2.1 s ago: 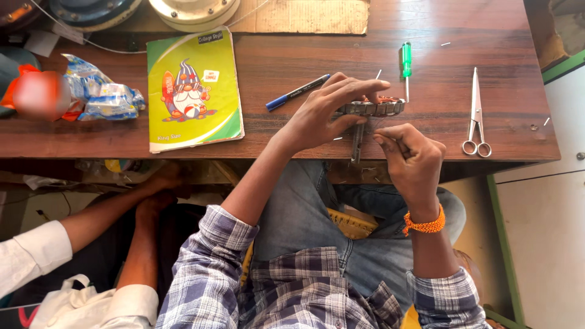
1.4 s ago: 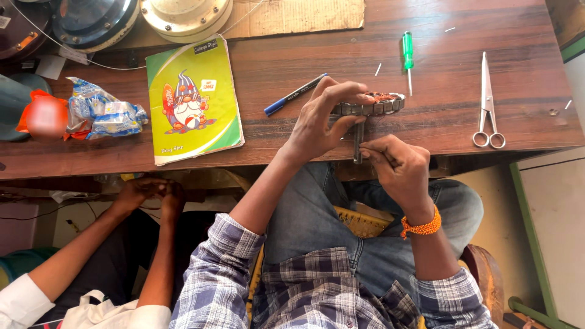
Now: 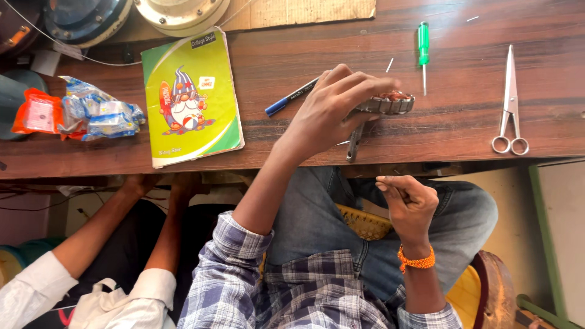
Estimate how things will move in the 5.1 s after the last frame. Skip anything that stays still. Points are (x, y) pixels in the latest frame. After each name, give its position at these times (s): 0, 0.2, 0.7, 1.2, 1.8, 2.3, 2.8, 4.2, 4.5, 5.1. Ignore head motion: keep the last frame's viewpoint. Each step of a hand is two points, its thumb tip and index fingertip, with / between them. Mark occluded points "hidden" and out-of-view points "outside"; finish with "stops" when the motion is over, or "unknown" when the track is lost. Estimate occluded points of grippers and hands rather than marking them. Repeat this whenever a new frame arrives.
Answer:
fan motor stator with copper windings and shaft: (378, 104) (380, 103) (372, 95) (375, 89) (389, 99) (375, 99) (376, 101) (373, 107) (369, 105) (379, 106)
left hand: (376, 119)/(393, 80) (367, 124)/(394, 78) (377, 129)/(368, 124) (373, 109)/(376, 113) (392, 113)/(420, 60) (373, 114)/(385, 56) (372, 119)/(384, 46) (365, 122)/(375, 74) (362, 121)/(368, 74) (368, 124)/(376, 82)
right hand: (381, 182)/(383, 178) (388, 187)/(389, 182) (429, 167)/(422, 166) (403, 49)/(407, 48) (477, 77)/(475, 79) (393, 145)/(390, 140) (402, 151)/(398, 147) (338, 200)/(337, 199) (343, 203)/(342, 199) (355, 213)/(353, 207)

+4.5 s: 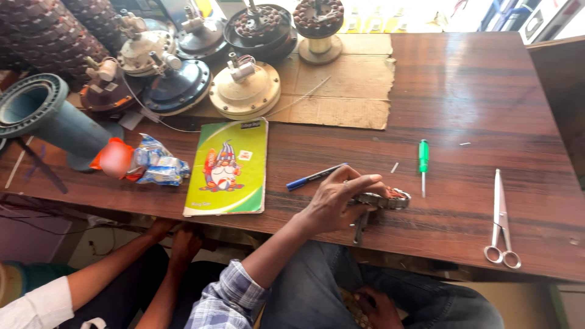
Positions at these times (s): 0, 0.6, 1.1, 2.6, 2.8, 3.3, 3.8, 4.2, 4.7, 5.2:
left hand: (371, 210)/(377, 174) (375, 214)/(382, 182) (381, 213)/(386, 179) (377, 215)/(387, 214) (373, 210)/(377, 207) (383, 209)/(379, 213) (382, 210)/(375, 199) (384, 209)/(398, 163) (386, 210)/(401, 169) (378, 212)/(396, 210)
right hand: (347, 288)/(347, 284) (358, 302)/(356, 295) (417, 270)/(417, 264) (392, 245)/(398, 237) (408, 251)/(412, 248) (393, 167)/(396, 166) (418, 169)/(424, 166) (418, 208)/(420, 205) (402, 218)/(396, 215) (403, 232)/(401, 220)

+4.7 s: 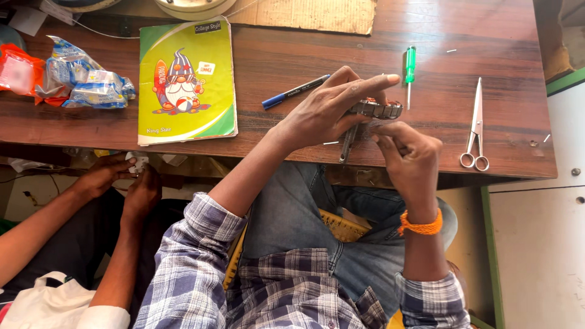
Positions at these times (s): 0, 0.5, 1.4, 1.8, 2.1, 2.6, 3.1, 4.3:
fan motor stator with copper windings and shaft: (369, 109) (369, 107) (362, 102) (365, 101) (381, 109) (369, 109) (373, 106) (380, 106)
left hand: (368, 125)/(393, 74) (359, 128)/(380, 124) (365, 123)/(362, 125) (371, 117)/(372, 116) (382, 122)/(410, 77) (367, 123)/(391, 75) (361, 123)/(383, 119) (379, 122)/(402, 76)
right hand: (382, 134)/(377, 130) (381, 148)/(380, 136) (382, 89)/(387, 87) (392, 68)/(398, 66) (413, 82)/(418, 85) (383, 128)/(384, 127) (369, 148)/(373, 149) (414, 87)/(415, 88)

